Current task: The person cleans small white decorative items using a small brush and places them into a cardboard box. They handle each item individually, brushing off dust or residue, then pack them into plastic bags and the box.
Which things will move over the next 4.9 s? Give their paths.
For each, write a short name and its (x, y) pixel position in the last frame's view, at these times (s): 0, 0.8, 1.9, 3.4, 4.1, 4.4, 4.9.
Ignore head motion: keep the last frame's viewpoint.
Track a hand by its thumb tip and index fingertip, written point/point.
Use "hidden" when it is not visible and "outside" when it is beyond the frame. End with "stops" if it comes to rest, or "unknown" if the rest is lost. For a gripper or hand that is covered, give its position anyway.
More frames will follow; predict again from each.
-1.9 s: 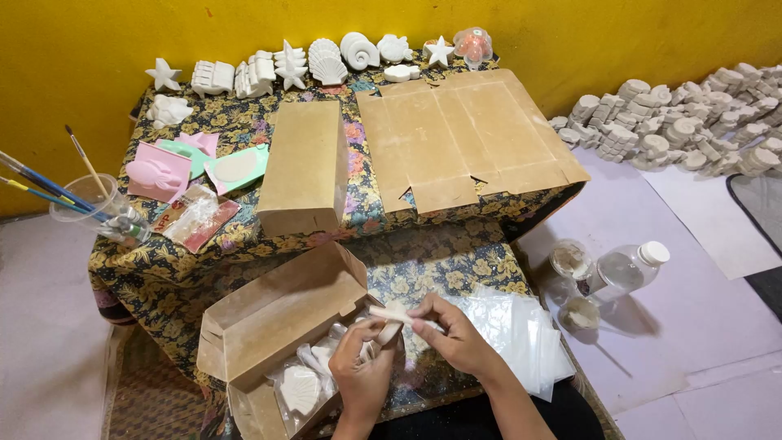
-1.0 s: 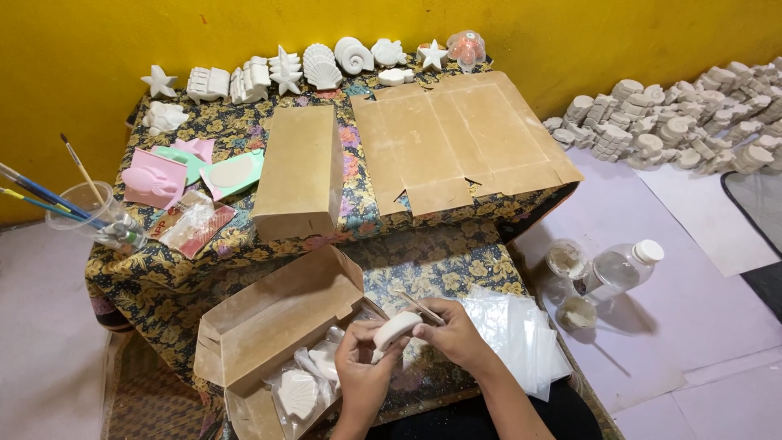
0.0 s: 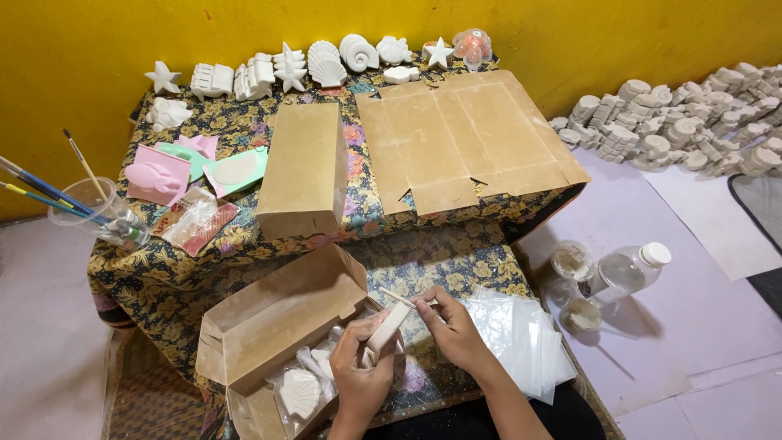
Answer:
white plaster spiral shell: (387, 328) (398, 347) (402, 357) (388, 329) (388, 324) stops
small flat white cleaning tool: (408, 303) (416, 337) (419, 344) (411, 316) (399, 327) (404, 322) (400, 319)
left hand: (395, 337)/(382, 326) (381, 329)/(402, 319) (389, 332)/(404, 333) (402, 340)/(382, 322) (392, 340)/(384, 334) (384, 345)/(380, 325) (393, 334)/(383, 329)
right hand: (417, 305)/(412, 311) (418, 338)/(416, 335) (419, 342)/(433, 347) (425, 317)/(414, 305) (410, 330)/(417, 335) (415, 324)/(420, 332) (413, 317)/(417, 326)

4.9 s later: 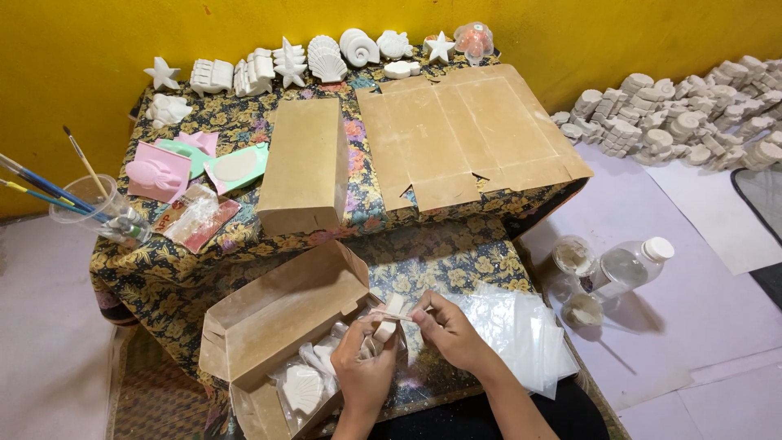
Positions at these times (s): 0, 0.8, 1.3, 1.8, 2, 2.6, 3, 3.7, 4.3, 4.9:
white plaster spiral shell: (389, 319) (386, 324) (400, 329) (398, 323) (397, 324) (399, 326) (404, 338) (396, 330) stops
small flat white cleaning tool: (402, 317) (412, 302) (430, 315) (426, 327) (425, 315) (426, 315) (426, 320) (416, 328) (412, 344) (419, 329)
left hand: (395, 331)/(385, 327) (397, 333)/(383, 320) (389, 326)/(392, 312) (387, 322)/(399, 315) (390, 323)/(401, 308) (390, 322)/(402, 303) (406, 333)/(411, 320) (386, 325)/(398, 321) (383, 319)/(401, 312) (384, 324)/(392, 309)
right hand: (415, 314)/(418, 323) (424, 303)/(424, 313) (417, 336)/(404, 305) (426, 332)/(433, 334) (426, 319)/(434, 322) (425, 319)/(433, 326) (425, 321)/(433, 323) (418, 331)/(424, 333) (412, 347)/(416, 346) (421, 332)/(430, 336)

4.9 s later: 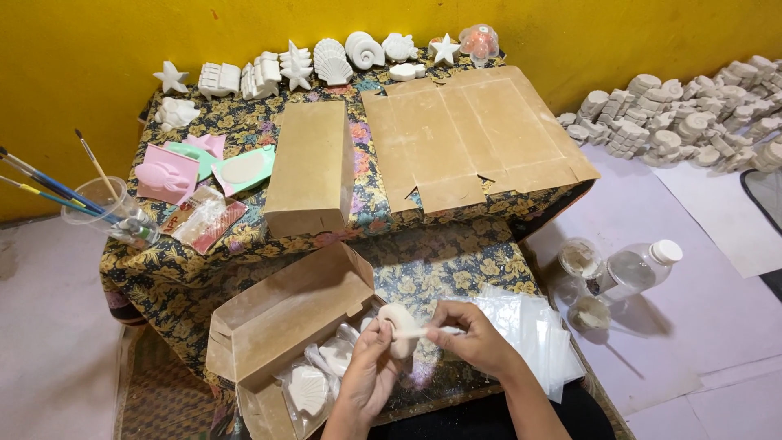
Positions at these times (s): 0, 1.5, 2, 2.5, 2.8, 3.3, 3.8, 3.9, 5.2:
white plaster spiral shell: (398, 330) (404, 338) (394, 330) (396, 334) (397, 335) (396, 337) (395, 345) (394, 346) (404, 338)
small flat white cleaning tool: (424, 331) (428, 327) (420, 351) (429, 332) (431, 330) (425, 348) (428, 336) (426, 347) (428, 310)
right hand: (426, 335)/(436, 339) (426, 329)/(438, 331) (418, 353)/(427, 351) (427, 335)/(433, 338) (427, 331)/(436, 334) (422, 352)/(429, 350) (425, 341)/(434, 342) (423, 348)/(429, 349) (430, 328)/(423, 317)

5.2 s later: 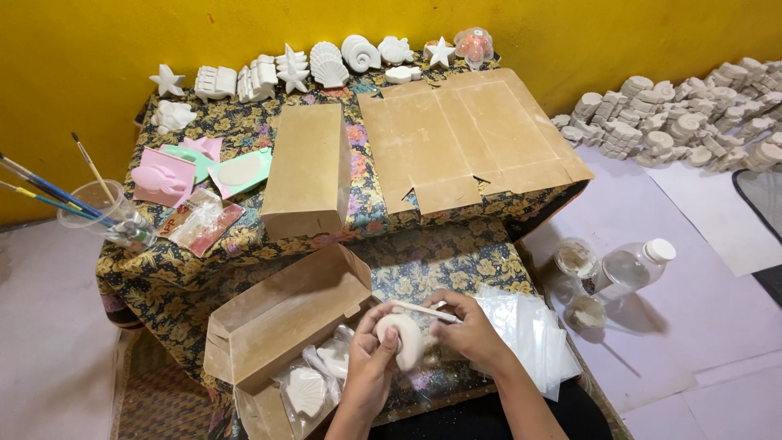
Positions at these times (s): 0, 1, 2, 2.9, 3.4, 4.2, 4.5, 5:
white plaster spiral shell: (402, 339) (398, 314) (405, 318) (391, 314) stops
left hand: (397, 329)/(398, 309) (388, 323)/(394, 303) (396, 326)/(402, 306) (384, 320)/(385, 301) (384, 319)/(388, 299) (387, 322)/(383, 297) (379, 323)/(373, 299) (383, 322)/(380, 297)
right hand: (428, 329)/(421, 317) (429, 304)/(437, 314) (415, 319)/(414, 311) (424, 310)/(427, 317) (429, 307)/(427, 314) (438, 309)/(444, 317) (438, 308)/(444, 317) (435, 312)/(432, 313)

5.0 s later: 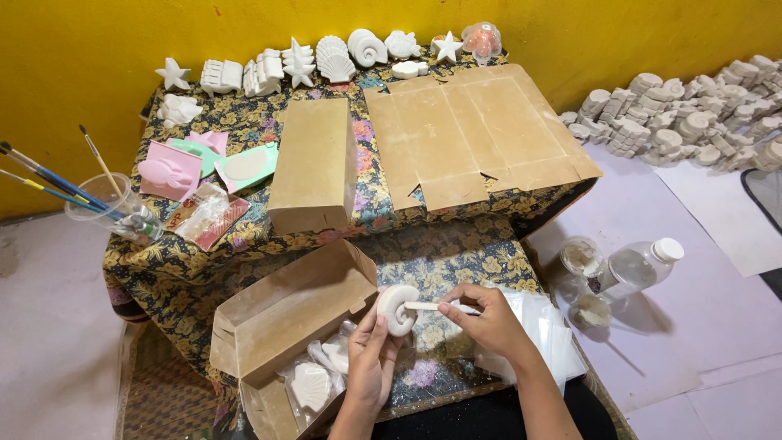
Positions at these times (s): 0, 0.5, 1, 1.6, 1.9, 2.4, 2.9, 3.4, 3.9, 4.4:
white plaster spiral shell: (397, 309) (404, 312) (400, 310) (403, 311) (404, 312) (413, 325) (386, 307) (390, 304) (390, 303) (402, 309)
small flat white cleaning tool: (437, 307) (437, 321) (441, 309) (442, 304) (438, 301) (437, 297) (436, 299) (430, 311) (426, 325) (446, 276)
left hand: (388, 318)/(385, 293) (394, 319)/(397, 298) (386, 315)/(390, 295) (405, 324)/(402, 299) (402, 322)/(404, 301) (423, 331)/(422, 324) (379, 313)/(373, 295) (387, 315)/(379, 292) (385, 318)/(373, 296) (414, 325)/(388, 295)
right hand: (440, 309)/(437, 309) (436, 325)/(435, 320) (441, 312)/(442, 309) (441, 309)/(443, 311) (437, 304)/(437, 308) (426, 315)/(419, 303) (434, 304)/(437, 311) (428, 311)/(439, 321) (423, 324)/(431, 332) (462, 285)/(452, 268)

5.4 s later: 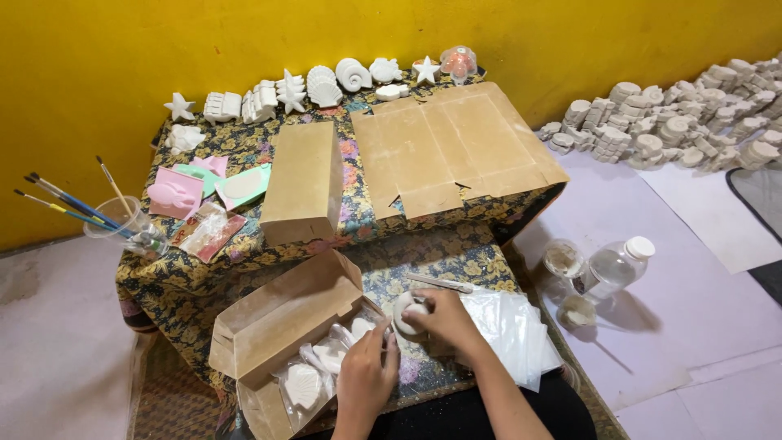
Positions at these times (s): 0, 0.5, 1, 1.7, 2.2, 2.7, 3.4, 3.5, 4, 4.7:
clear plastic bag: hidden (485, 324) (476, 321) (438, 314) (383, 307) (338, 323) (336, 322) (333, 324) (349, 313) (332, 318)
left hand: (394, 340)/(390, 317) (402, 361)/(398, 344) (414, 354)/(400, 329) (411, 285)/(413, 293) (417, 321)/(413, 306) (369, 316)/(365, 314) (367, 311)/(373, 340) (366, 313)/(377, 334) (370, 313)/(379, 302) (349, 310)/(351, 352)
right hand: (402, 316)/(409, 293) (486, 293)/(496, 291) (474, 299)/(471, 277) (472, 331)/(470, 328) (437, 312)/(457, 321) (406, 312)/(400, 303) (411, 307)/(412, 303) (411, 305)/(415, 300) (412, 303)/(406, 292) (409, 328)/(429, 286)

